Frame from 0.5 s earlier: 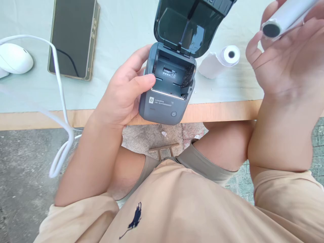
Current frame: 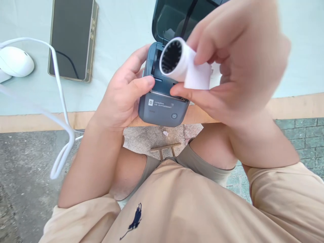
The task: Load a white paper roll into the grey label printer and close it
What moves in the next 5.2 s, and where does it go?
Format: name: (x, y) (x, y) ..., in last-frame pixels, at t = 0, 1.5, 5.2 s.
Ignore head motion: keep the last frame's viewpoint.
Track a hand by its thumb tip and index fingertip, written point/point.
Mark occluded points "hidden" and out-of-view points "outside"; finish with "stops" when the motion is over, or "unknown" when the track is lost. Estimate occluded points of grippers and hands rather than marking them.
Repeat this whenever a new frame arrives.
grey label printer: (166, 81) (167, 80) (164, 67)
thin white paper roll with wide black core: (185, 64) (168, 83) (267, 34)
left hand: (150, 74)/(165, 45) (157, 95)/(160, 49) (141, 60)/(159, 53)
right hand: (171, 93)/(186, 67) (200, 64)/(217, 19) (260, 55)/(281, 2)

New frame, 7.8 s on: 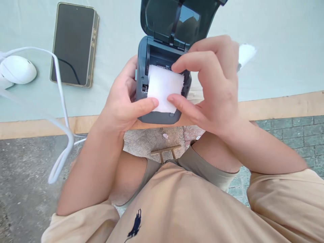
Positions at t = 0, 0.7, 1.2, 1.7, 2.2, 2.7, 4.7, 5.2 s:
grey label printer: (165, 73) (167, 73) (166, 74) (166, 76) (165, 78) (165, 78) (158, 76) (164, 73)
thick white paper roll with narrow core: (166, 81) (168, 84) (164, 99) (165, 110) (163, 112) (162, 113) (181, 49) (233, 38)
left hand: (144, 122)/(156, 59) (158, 111)/(158, 61) (154, 118)/(157, 60) (147, 122)/(156, 58) (153, 96)/(156, 55) (129, 61)/(160, 53) (142, 64)/(159, 60) (141, 64)/(158, 61)

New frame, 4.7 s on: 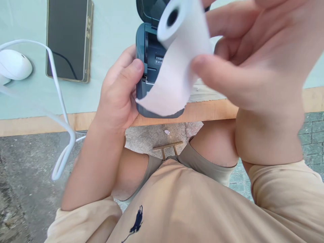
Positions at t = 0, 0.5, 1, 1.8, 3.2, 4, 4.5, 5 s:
grey label printer: (157, 68) (164, 63) (166, 63) (164, 62) (165, 62) (166, 69) (164, 71) (164, 66)
thin white paper roll with wide black core: (246, 50) (246, 50) (246, 50) hidden (166, 75) (166, 101) (161, 103) (162, 99)
thick white paper roll with narrow core: (183, 32) (245, 19) (287, 10) stops
left hand: (138, 53)/(159, 48) (138, 53)/(157, 50) (139, 51)/(157, 46) (134, 50)/(156, 43) (157, 98)/(156, 49) (152, 87)/(157, 50) (148, 78)/(158, 51) (127, 43)/(156, 41)

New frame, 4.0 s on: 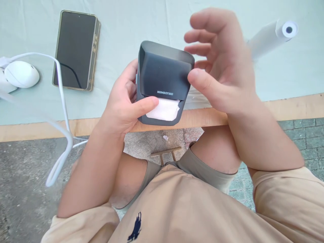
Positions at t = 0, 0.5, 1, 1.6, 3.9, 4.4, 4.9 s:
thin white paper roll with wide black core: (164, 109) (160, 110) (161, 107) (164, 82) (220, 72) stops
thick white paper roll with narrow core: (271, 39) (271, 39) (271, 39) hidden (268, 39) (285, 36) (172, 73)
left hand: (151, 98)/(156, 65) (148, 90)/(157, 66) (131, 61)/(155, 60) (135, 66)/(159, 63) (150, 76)/(158, 55) (150, 74)/(160, 58) (149, 87)/(155, 62)
right hand: (189, 79)/(188, 28) (170, 96)/(167, 55) unknown

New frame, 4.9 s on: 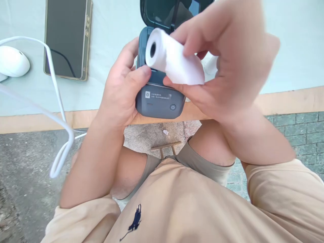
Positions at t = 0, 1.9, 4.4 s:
grey label printer: (161, 73) (168, 66) (167, 71)
thick white paper roll with narrow core: (173, 58) (168, 79) (166, 105)
left hand: (147, 73)/(153, 44) (160, 104)/(158, 39) (128, 51)/(155, 35)
right hand: (164, 57)/(177, 55) (203, 57)/(185, 43) (185, 86)/(179, 27)

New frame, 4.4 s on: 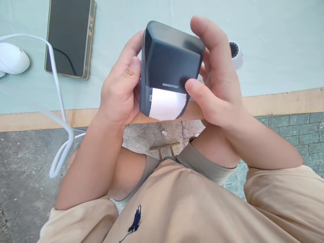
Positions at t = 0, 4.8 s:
grey label printer: (170, 70) (162, 69)
thin white paper roll with wide black core: (235, 55) (165, 45)
thick white paper roll with narrow core: (167, 104) (262, 17)
left hand: (133, 51)/(159, 37) (133, 42)/(155, 51)
right hand: (187, 85)/(183, 30) (172, 60)/(169, 27)

